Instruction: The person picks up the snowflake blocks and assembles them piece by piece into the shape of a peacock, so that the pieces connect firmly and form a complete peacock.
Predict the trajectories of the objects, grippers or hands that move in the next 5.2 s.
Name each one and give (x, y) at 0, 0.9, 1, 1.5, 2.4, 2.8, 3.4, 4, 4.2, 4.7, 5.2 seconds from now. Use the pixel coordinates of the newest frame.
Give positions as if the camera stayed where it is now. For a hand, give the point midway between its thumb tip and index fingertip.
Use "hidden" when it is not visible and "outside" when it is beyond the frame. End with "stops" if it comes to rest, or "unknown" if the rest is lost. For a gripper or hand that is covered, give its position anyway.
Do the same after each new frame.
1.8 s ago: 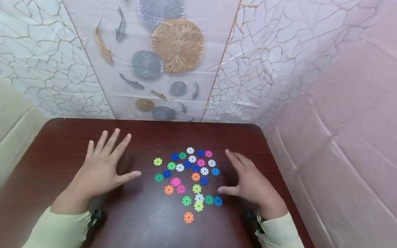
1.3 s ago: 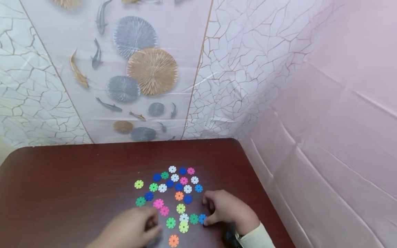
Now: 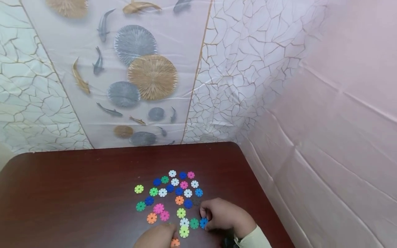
orange snowflake block: (175, 242) (165, 189) (163, 185) (162, 182) (167, 192) (159, 180) (157, 178) (156, 179) (155, 179) (156, 181) (154, 182)
light blue snowflake block: (203, 223) (184, 185) (181, 180) (172, 181) (173, 193) (167, 181) (165, 180) (164, 180) (164, 181) (164, 184) (163, 185)
left hand: (185, 246) (170, 191) (168, 185) (167, 182) (172, 191) (166, 180) (163, 180) stops
right hand: (209, 222) (190, 183) (185, 178) (178, 178) (175, 187) (182, 184) (195, 198) stops

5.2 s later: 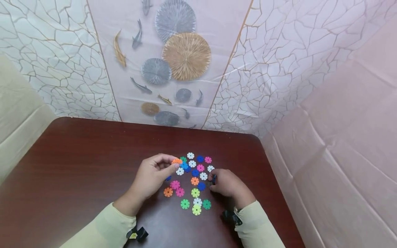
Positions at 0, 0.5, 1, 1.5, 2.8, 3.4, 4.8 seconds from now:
orange snowflake block: (177, 161) (175, 157) (183, 155) (184, 158) (185, 158) (187, 161) (182, 152)
brown snowflake block: (211, 181) (211, 181) (199, 158) (192, 160) (194, 159) (192, 161) (189, 157)
light blue snowflake block: (214, 178) (214, 178) (214, 178) hidden hidden hidden (205, 158)
left hand: (183, 163) (181, 160) (188, 157) (190, 162) (189, 160) (191, 162) (186, 153)
right hand: (213, 183) (214, 187) (203, 158) (199, 159) (201, 154) (198, 157) (209, 158)

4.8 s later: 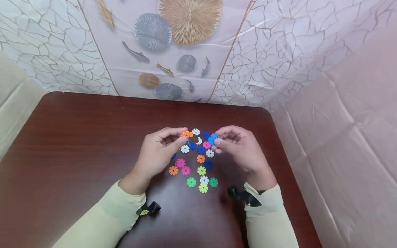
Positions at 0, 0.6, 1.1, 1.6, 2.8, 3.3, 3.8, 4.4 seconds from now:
orange snowflake block: (187, 134) (191, 139) (193, 142) (186, 135) (185, 135) (188, 137) stops
light blue snowflake block: (213, 139) (201, 142) (199, 144) (195, 136) (194, 135) (195, 140) hidden hidden
green snowflake block: (213, 182) (213, 182) (213, 182) (213, 182) (214, 158) (198, 135) (195, 133) (192, 135)
left hand: (191, 136) (194, 141) (196, 144) (190, 137) (189, 137) (192, 139) stops
right hand: (218, 140) (208, 141) (206, 143) (214, 159) (219, 157) (204, 133) (202, 132) (199, 135)

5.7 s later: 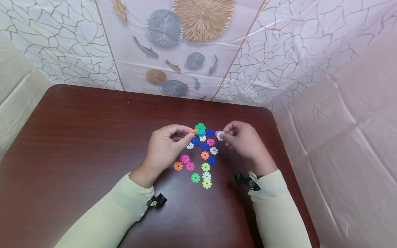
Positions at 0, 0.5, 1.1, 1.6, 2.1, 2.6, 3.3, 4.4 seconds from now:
orange snowflake block: (194, 131) (193, 133) (193, 133) (189, 131) (180, 121) (182, 122) (185, 125) (186, 127)
light blue snowflake block: hidden hidden hidden hidden (189, 127) (190, 125) (196, 128) (199, 130)
brown snowflake block: hidden hidden hidden hidden hidden (188, 118) (194, 121) (195, 122)
light blue snowflake block: (201, 134) hidden hidden hidden (186, 116) (182, 115) (187, 118) (187, 123)
green snowflake block: (200, 129) (197, 130) hidden hidden (179, 114) (175, 119) (179, 121) (179, 126)
white snowflake block: (220, 136) (201, 128) (197, 129) (191, 125) (173, 119) (171, 124) (175, 126) (175, 132)
yellow snowflake block: (207, 183) (207, 183) (207, 183) (207, 183) (207, 183) (207, 183) (212, 125) (209, 127)
left hand: (198, 135) (198, 136) (198, 137) (194, 133) (181, 122) (188, 120) (189, 122) (189, 127)
right hand: (226, 135) (208, 129) (201, 130) (195, 128) (216, 160) (214, 186) (217, 127) (214, 126)

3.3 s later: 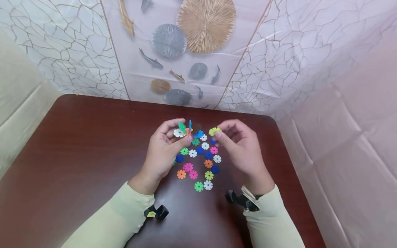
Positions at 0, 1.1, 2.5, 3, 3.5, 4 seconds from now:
orange snowflake block: (188, 132) (189, 134) (186, 130) (186, 132) (189, 134) (194, 137)
light blue snowflake block: (198, 134) (201, 136) (197, 134) (197, 134) (198, 140) (203, 144)
brown snowflake block: (197, 127) (198, 129) (194, 126) (194, 127) (197, 133) (204, 136)
light blue snowflake block: (190, 125) (190, 129) (186, 125) (187, 127) (192, 130) (198, 133)
green snowflake block: (182, 127) (182, 132) (179, 129) (180, 130) (185, 132) (191, 133)
yellow snowflake block: (215, 132) (212, 133) (205, 131) (204, 131) (206, 136) (210, 142)
dark blue snowflake block: (215, 169) (215, 169) (215, 169) (214, 168) (212, 153) (214, 134)
left hand: (192, 129) (192, 134) (191, 131) (192, 133) (194, 133) (198, 135)
right hand: (220, 134) (217, 133) (223, 151) (219, 167) (219, 152) (220, 132)

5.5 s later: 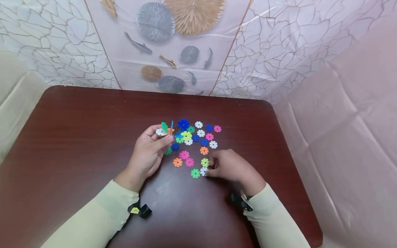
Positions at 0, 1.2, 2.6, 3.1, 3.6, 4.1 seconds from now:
orange snowflake block: (171, 131) (182, 134) (175, 131) (176, 132) (183, 132) (186, 137)
light blue snowflake block: (178, 136) (187, 143) (181, 140) (181, 141) hidden hidden
light blue snowflake block: (172, 127) (190, 131) (182, 130) (183, 131) (192, 133) (194, 139)
green snowflake block: (164, 127) (184, 127) (175, 124) (177, 125) (188, 129) (191, 133)
white snowflake block: (160, 132) (176, 130) (168, 127) (170, 128) (181, 129) (186, 133)
yellow snowflake block: (186, 136) (193, 146) (186, 143) (187, 144) (187, 142) (185, 147)
dark blue snowflake block: (184, 125) (199, 136) (192, 134) (194, 135) (197, 138) hidden
white snowflake block: (204, 172) (202, 126) (188, 124) (189, 126) (199, 129) hidden
white snowflake block: (213, 145) (213, 145) (213, 145) (214, 145) (216, 139) (201, 133)
left hand: (174, 132) (184, 138) (178, 134) (180, 135) (187, 134) (189, 138)
right hand: (212, 171) (210, 125) (223, 138) (220, 145) (221, 139) (209, 128)

